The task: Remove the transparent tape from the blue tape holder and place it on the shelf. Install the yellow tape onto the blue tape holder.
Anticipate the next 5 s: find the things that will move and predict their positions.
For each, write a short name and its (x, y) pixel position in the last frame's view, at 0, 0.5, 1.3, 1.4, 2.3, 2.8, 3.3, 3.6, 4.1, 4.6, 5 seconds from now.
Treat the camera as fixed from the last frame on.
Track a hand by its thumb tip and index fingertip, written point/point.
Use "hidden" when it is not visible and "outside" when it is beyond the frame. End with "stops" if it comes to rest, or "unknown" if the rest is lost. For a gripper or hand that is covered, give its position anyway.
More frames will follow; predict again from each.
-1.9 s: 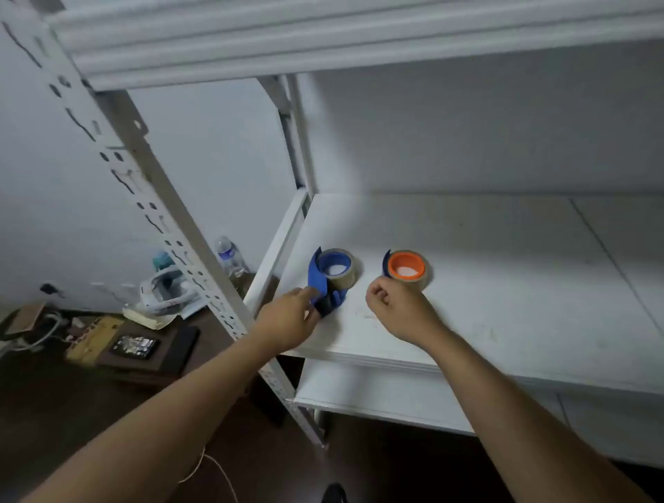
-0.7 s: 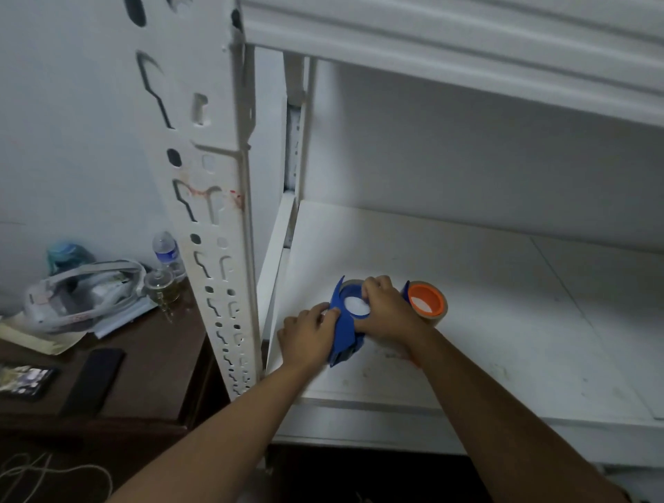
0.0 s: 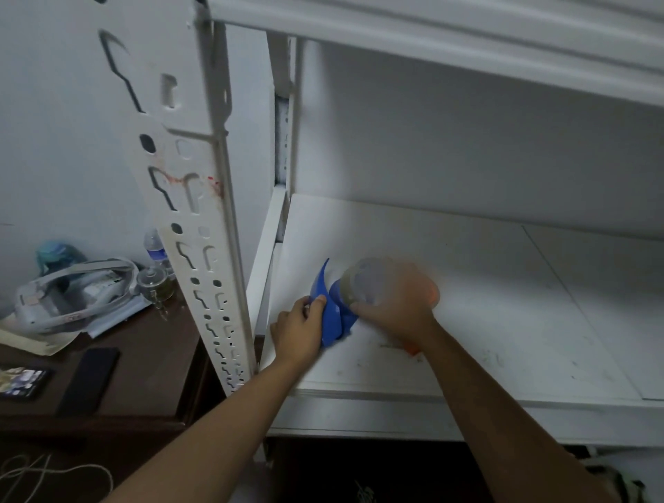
blue tape dispenser: (332, 309) (344, 309) (341, 308) (342, 306) (343, 311) (423, 311) (627, 427) outside outside outside outside
brownish transparent tape roll: (368, 284) (373, 244) (361, 254) (359, 252) (356, 221) (356, 221) (356, 221) (356, 221) hidden hidden hidden
left hand: (319, 295)/(319, 300) (322, 299)/(321, 303) (323, 297)/(316, 304) (323, 298)/(316, 304) (341, 312)/(336, 302) (422, 336)/(426, 291) (591, 442)/(599, 388) outside outside outside outside
right hand: (353, 304)/(383, 257) (360, 254)/(395, 227) (348, 252)/(353, 268) (343, 246)/(355, 267) (362, 301)/(364, 288) (446, 313)/(452, 288) (597, 446)/(607, 421) outside outside outside outside

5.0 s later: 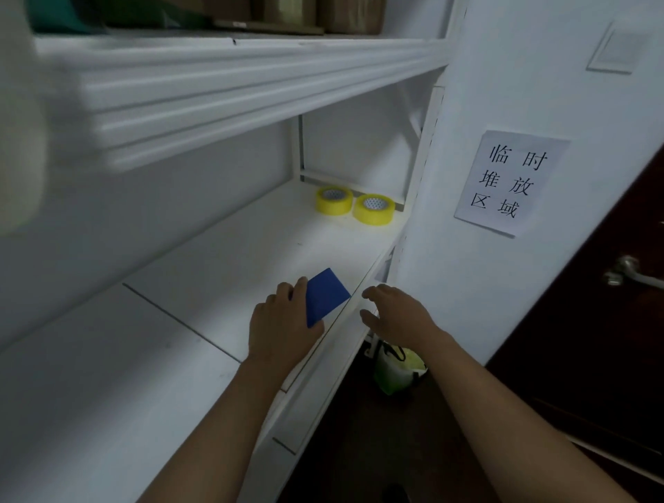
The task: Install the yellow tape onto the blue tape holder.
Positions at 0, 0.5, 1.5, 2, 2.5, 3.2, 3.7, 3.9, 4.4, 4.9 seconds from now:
blue tape dispenser: (323, 298) (371, 247) (357, 207) (360, 211) (358, 226) (382, 218) stops
yellow tape roll: (373, 209) (373, 209) (373, 209) (375, 207) (375, 206) (366, 192) (383, 199) (389, 194) (366, 186) (359, 189)
left hand: (319, 318)/(300, 280) (364, 265)/(346, 237) (355, 222)/(338, 209) (353, 217)/(335, 217) (339, 227)/(333, 240) (345, 208)/(331, 200) (386, 200)/(369, 185) (397, 187)/(381, 184) (396, 193)/(373, 175) (376, 205)/(362, 183)
right hand: (361, 306)/(362, 288) (398, 260)/(395, 251) (379, 225)/(377, 218) (377, 226)/(372, 215) (369, 219)/(365, 204) (374, 197)/(368, 194) (384, 172)/(378, 182) (387, 167)/(383, 175) (376, 166)/(370, 180) (367, 178)/(362, 189)

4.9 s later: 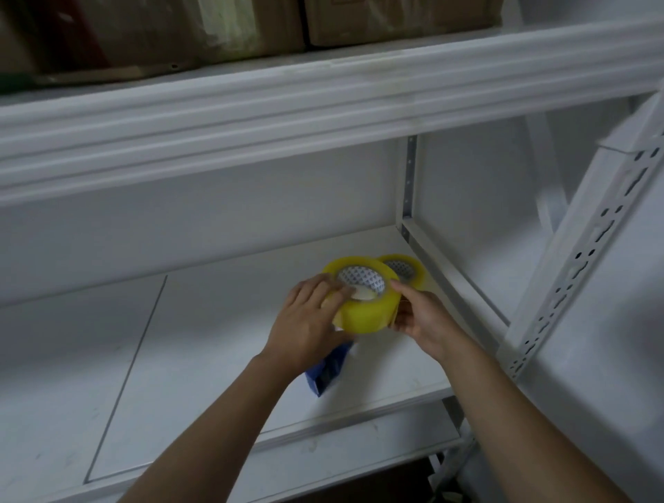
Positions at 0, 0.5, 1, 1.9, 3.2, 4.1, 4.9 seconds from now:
blue tape dispenser: (327, 369) (318, 357) (316, 360) (315, 365) (310, 359) (313, 323) (288, 322)
yellow tape roll: (361, 294) (338, 309) (332, 317) (335, 323) (369, 310) (346, 338) (346, 338)
left hand: (357, 335)/(350, 290) (298, 333)/(300, 345) (297, 335)/(304, 346) (298, 330)/(302, 342) (293, 337)/(285, 345) (290, 297)/(285, 305) (273, 297)/(278, 305)
right hand: (387, 282)/(379, 293) (362, 301)/(357, 306) (353, 309)/(350, 320) (352, 322)/(353, 330) (386, 310)/(385, 322) (302, 301)/(314, 298) (321, 294)/(330, 298)

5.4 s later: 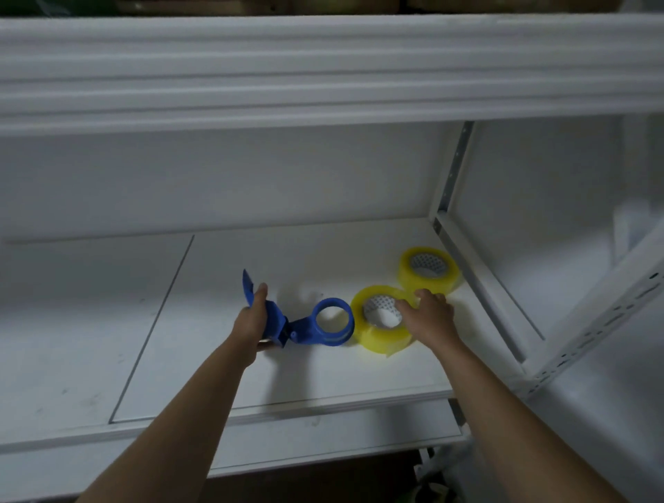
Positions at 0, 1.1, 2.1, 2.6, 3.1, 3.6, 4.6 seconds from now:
blue tape dispenser: (293, 326) (292, 329) (289, 326) (285, 313) stops
yellow tape roll: (383, 318) (351, 300) (333, 319) (332, 315) stops
left hand: (265, 285)/(273, 307) (261, 291)/(264, 314) (270, 298)/(265, 311) (275, 286)/(272, 312) stops
right hand: (397, 301)/(416, 296) (368, 299)/(375, 322) (346, 347)/(341, 321) (320, 342)/(335, 325) (302, 334)/(328, 322) (305, 331)/(330, 323) (315, 338)/(330, 328)

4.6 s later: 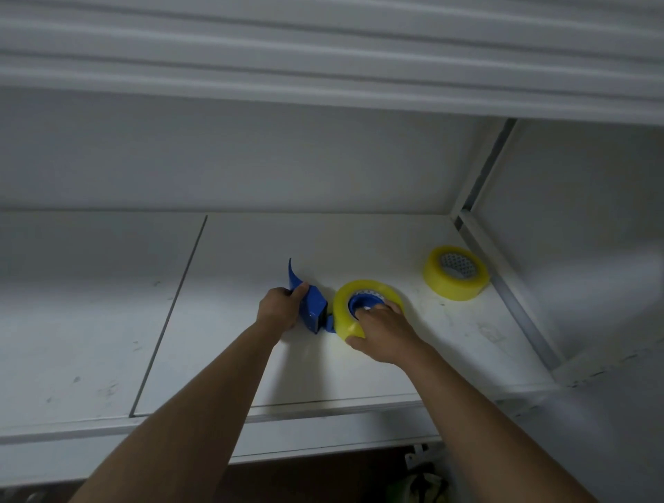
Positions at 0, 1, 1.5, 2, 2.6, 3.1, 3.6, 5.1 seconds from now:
blue tape dispenser: (314, 308) (313, 288) (320, 289) (320, 288) (319, 288) (321, 290) (323, 296) (321, 297)
left hand: (307, 281)/(299, 306) (331, 321)/(331, 300) (326, 323)/(327, 315) (322, 319)/(320, 323) (320, 325)/(317, 324) (319, 322)/(320, 322) (302, 342)/(306, 343) (279, 331)/(271, 338)

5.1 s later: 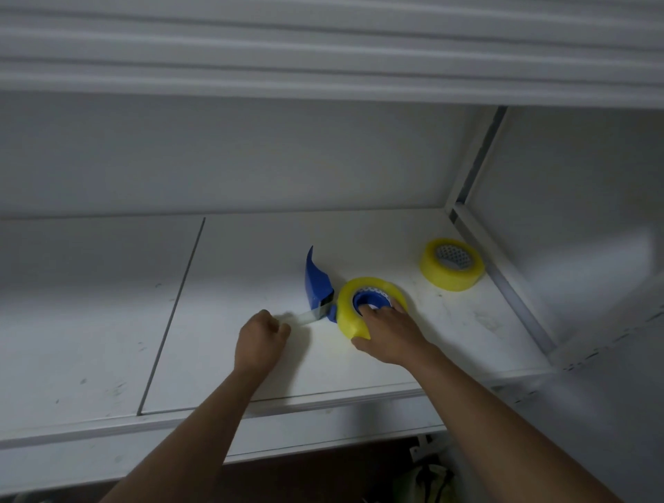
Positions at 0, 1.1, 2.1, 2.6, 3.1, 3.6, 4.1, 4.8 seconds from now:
blue tape dispenser: (321, 292) (321, 301) (323, 294) (329, 294) (331, 290) (333, 289) (342, 291) (343, 325)
yellow tape roll: (370, 307) (372, 312) (371, 311) (373, 315) (375, 311) (382, 289) (391, 288) (385, 307)
left hand: (280, 326)/(273, 333) (294, 295)/(303, 294) (314, 290)/(316, 298) (318, 291)/(324, 296) (329, 293)/(334, 284) (331, 280)/(330, 268) (343, 295)/(343, 279) (368, 302)/(365, 285)
right hand: (355, 335)/(363, 313) (365, 345)/(368, 326) (357, 344)/(369, 302) (375, 315)/(393, 292) (387, 317)/(400, 295) (404, 269)/(408, 262) (416, 254)/(415, 257) (401, 261)/(396, 260)

